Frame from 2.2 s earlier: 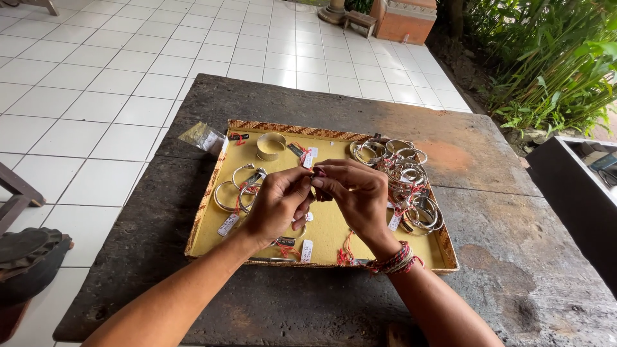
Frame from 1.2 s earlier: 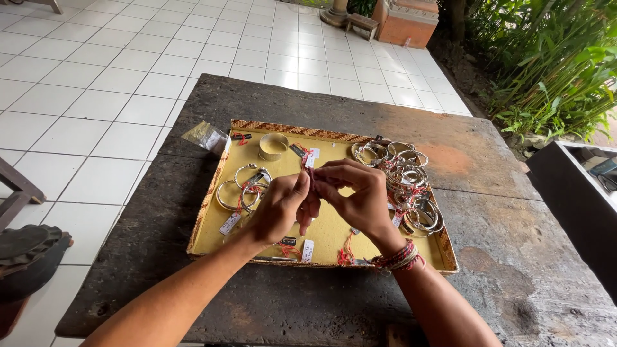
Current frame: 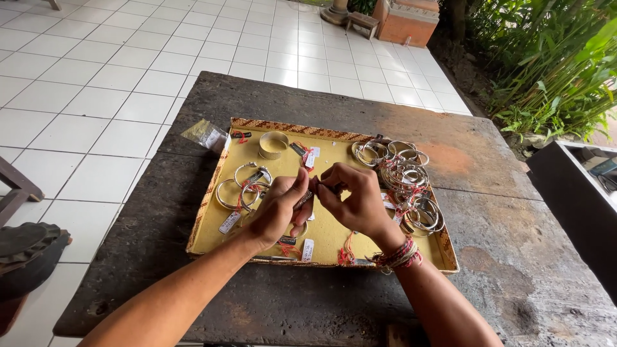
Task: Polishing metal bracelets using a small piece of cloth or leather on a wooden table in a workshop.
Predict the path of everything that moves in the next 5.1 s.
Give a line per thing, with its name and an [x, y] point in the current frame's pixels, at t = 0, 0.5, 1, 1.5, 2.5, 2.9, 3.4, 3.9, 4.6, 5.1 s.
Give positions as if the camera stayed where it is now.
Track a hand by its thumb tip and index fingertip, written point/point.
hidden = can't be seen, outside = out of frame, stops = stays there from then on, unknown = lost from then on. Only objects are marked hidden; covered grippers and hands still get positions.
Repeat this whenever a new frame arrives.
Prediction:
twisted silver cuff bracelet: [305, 198] [313, 192] [311, 182] [309, 188] [307, 191] [304, 187] [301, 184] [301, 183] [302, 183] [312, 185]
small maroon polishing cloth: [315, 184] [334, 189] [323, 184] [317, 181] [314, 184] [321, 193] [316, 182] [320, 183] [313, 186] [314, 194]
left hand: [301, 168]/[327, 197] [309, 170]/[319, 196] [312, 180]/[318, 185] [313, 179]/[318, 188] [315, 182]/[320, 190] [319, 178]/[320, 186] [321, 179]/[317, 182] [312, 175]/[313, 185] [315, 176]/[317, 191] [316, 176]/[316, 192]
right hand: [319, 188]/[323, 186] [337, 167]/[332, 174] [321, 182]/[313, 173] [320, 182]/[313, 172] [311, 190]/[312, 182] [317, 190]/[317, 182] [317, 189]/[318, 177] [325, 183]/[324, 175] [316, 178]/[315, 177] [313, 192]/[312, 187]

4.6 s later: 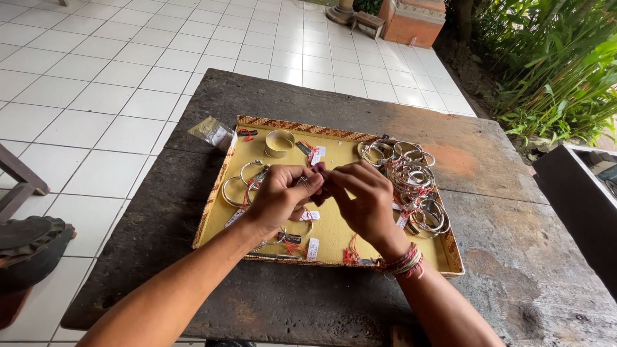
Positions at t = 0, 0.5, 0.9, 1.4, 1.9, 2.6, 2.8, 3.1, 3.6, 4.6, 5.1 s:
twisted silver cuff bracelet: [308, 182] [319, 184] [314, 174] [305, 183] [306, 183] [307, 184] [313, 191] [312, 187] [311, 181] [323, 180] [318, 184]
small maroon polishing cloth: [319, 185] [321, 194] [324, 181] [314, 182] [319, 194] [314, 202] [326, 212] [319, 197] [319, 191] [328, 177] [325, 184]
left hand: [322, 175]/[323, 190] [323, 175]/[323, 191] [309, 165]/[311, 182] [316, 173]/[313, 190] [322, 176]/[326, 193] [321, 179]/[324, 197] [332, 188]/[329, 205] [320, 175]/[319, 192] [325, 174]/[325, 193] [320, 179]/[322, 200] [319, 171]/[327, 195]
right hand: [323, 178]/[322, 177] [320, 191]/[319, 186] [320, 182]/[319, 180] [321, 185]/[319, 174] [319, 195]/[323, 186] [319, 190]/[323, 193] [323, 208]/[326, 205] [319, 194]/[321, 191] [328, 180]/[325, 183] [328, 173]/[328, 167] [332, 170]/[329, 170]

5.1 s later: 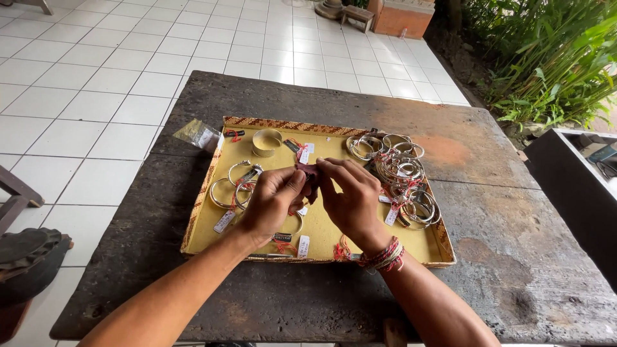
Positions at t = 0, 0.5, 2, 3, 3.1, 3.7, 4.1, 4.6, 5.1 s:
twisted silver cuff bracelet: [303, 181] [306, 178] [305, 178] [301, 152] [303, 155] [308, 182] [314, 171] [307, 185] [308, 185]
small maroon polishing cloth: [309, 180] [316, 179] [315, 175] [323, 153] [343, 149] [314, 172] [318, 163] [311, 175] [324, 165]
left hand: [303, 168]/[312, 191] [304, 172]/[309, 195] [306, 168]/[310, 192] [289, 161]/[294, 163] [289, 160]/[295, 165] [299, 169]/[309, 180] [300, 175]/[311, 173] [304, 173]/[312, 184] [300, 170]/[309, 185]
right hand: [317, 166]/[313, 166] [317, 166]/[316, 162] [321, 176]/[309, 170] [342, 150]/[335, 157] [355, 145]/[346, 149] [320, 177]/[317, 161] [326, 165]/[328, 152] [324, 168]/[316, 164] [334, 160]/[328, 159]

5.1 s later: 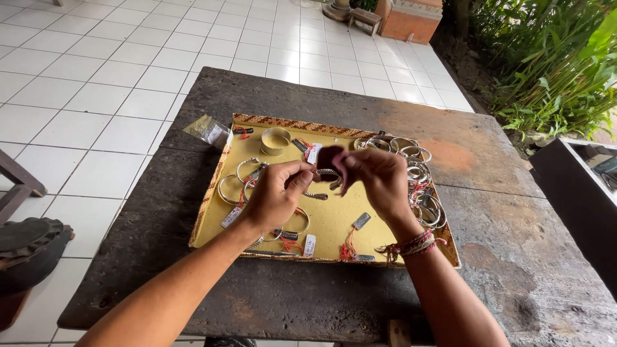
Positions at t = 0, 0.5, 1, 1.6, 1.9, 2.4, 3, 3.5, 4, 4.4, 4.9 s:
twisted silver cuff bracelet: [318, 184] [309, 186] [308, 190] [318, 163] [318, 168] [320, 176] [325, 176] [317, 187] [307, 184] [312, 190] [312, 193]
small maroon polishing cloth: [334, 165] [322, 167] [318, 178] [328, 161] [329, 162] [334, 176] [335, 161] [318, 169] [312, 168] [327, 181] [329, 186]
left hand: [311, 169]/[319, 184] [305, 170]/[312, 184] [311, 173]/[313, 189] [299, 163]/[311, 169] [305, 165]/[317, 173] [303, 161]/[314, 172] [315, 178]/[327, 182] [314, 173]/[323, 183] [305, 168]/[313, 181] [319, 175]/[318, 194] [324, 176]/[330, 191]
right hand: [344, 160]/[338, 160] [334, 154]/[329, 170] [323, 179]/[318, 172] [335, 164]/[333, 159] [324, 163]/[329, 157] [334, 180]/[337, 172] [333, 164]/[337, 151] [322, 169]/[314, 158] [317, 183]/[309, 151] [330, 185]/[326, 174] [326, 182]/[327, 183]

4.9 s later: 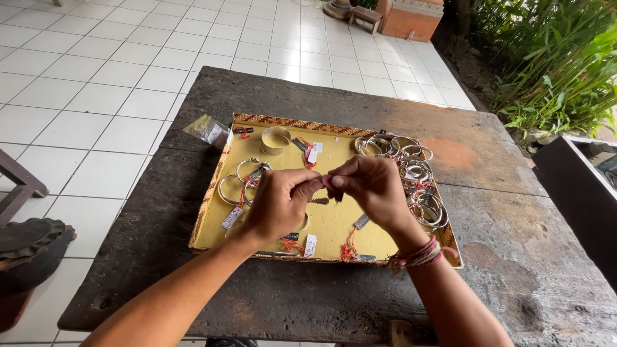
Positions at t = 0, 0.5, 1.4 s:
small maroon polishing cloth: [332, 186] [328, 182] [330, 172]
left hand: [326, 176]/[332, 191] [320, 175]/[321, 197] [310, 168]/[319, 179]
right hand: [328, 182]/[329, 183] [326, 175]/[328, 178] [330, 171]/[330, 167]

